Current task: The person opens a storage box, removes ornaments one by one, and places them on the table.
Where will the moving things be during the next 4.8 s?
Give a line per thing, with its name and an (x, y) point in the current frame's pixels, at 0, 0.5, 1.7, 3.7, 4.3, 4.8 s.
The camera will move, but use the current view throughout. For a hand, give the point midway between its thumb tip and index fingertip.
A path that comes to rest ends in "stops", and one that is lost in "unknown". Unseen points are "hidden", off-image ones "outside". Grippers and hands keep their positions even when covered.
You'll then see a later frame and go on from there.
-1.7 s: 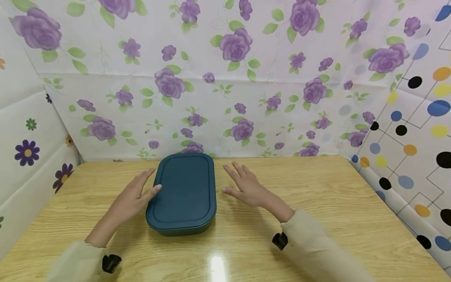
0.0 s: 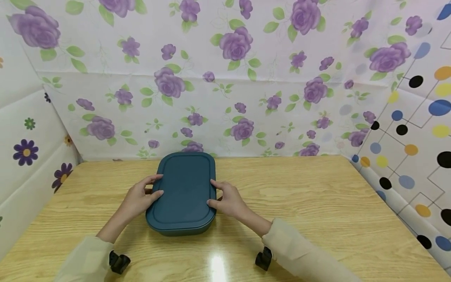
dark teal plastic lid: (183, 190) (183, 189) (174, 183) (103, 225) (116, 213) (117, 211)
left hand: (162, 182) (162, 182) (148, 177) (82, 212) (96, 202) (97, 204)
right hand: (207, 189) (207, 188) (202, 181) (128, 236) (134, 237) (135, 244)

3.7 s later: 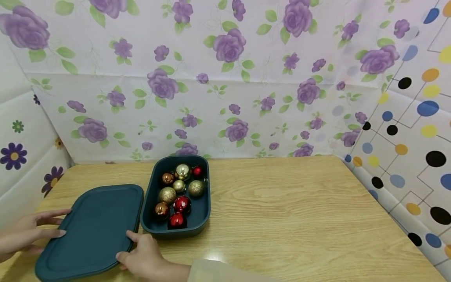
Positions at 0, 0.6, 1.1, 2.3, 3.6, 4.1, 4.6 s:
dark teal plastic lid: (94, 230) (108, 216) (110, 215) stops
red ornament with white dots: (183, 205) (183, 205) (183, 205) (183, 205) (180, 200) (201, 181) (241, 177)
left hand: (73, 217) (88, 206) (88, 207) (144, 189) (153, 194) stops
right hand: (121, 240) (127, 241) (128, 248) (174, 196) (175, 199) (197, 178) (236, 173)

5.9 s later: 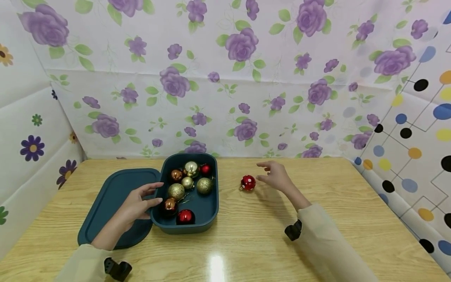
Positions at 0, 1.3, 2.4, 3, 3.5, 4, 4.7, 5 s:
shiny plain red ornament: (185, 217) (185, 217) (184, 214) (212, 184) (252, 172) (272, 176) (273, 180) (274, 179)
right hand: (253, 170) (187, 201) (180, 212) (209, 181) (249, 169) (269, 172) stops

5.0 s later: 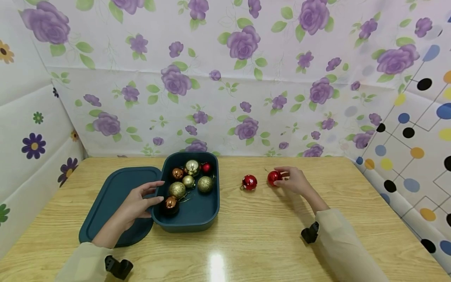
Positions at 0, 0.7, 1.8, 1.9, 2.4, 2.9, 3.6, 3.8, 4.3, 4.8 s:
shiny copper ornament: (171, 204) (171, 204) (171, 204) (171, 204) (171, 204) (171, 203) (175, 202) (178, 199) (201, 186) (239, 177)
right hand: (271, 174) (264, 169) (190, 187) (184, 191) (169, 200) (168, 201) (172, 200) (177, 197) (201, 185) (239, 174)

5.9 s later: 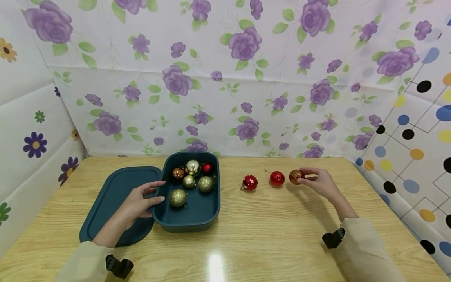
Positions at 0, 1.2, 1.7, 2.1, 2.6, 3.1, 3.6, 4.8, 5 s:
right hand: (294, 173) (295, 177) (297, 174) (288, 170) (256, 168) (219, 174) (188, 187) (174, 194) (174, 195)

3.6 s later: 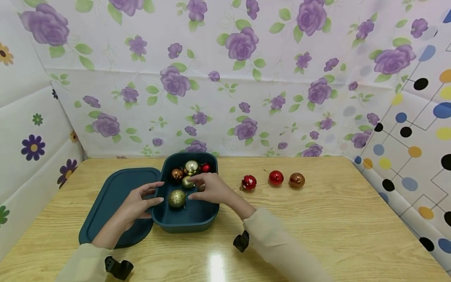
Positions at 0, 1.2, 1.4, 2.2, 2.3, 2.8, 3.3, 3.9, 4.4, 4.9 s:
gold glitter ornament: (177, 199) (175, 199) (175, 200) (187, 191) (192, 190) (233, 181) (268, 178) (279, 187) (276, 191) (275, 191)
right hand: (187, 188) (173, 195) (173, 196) (188, 188) (192, 188) (232, 179) (265, 176) (277, 185) (274, 187) (274, 187)

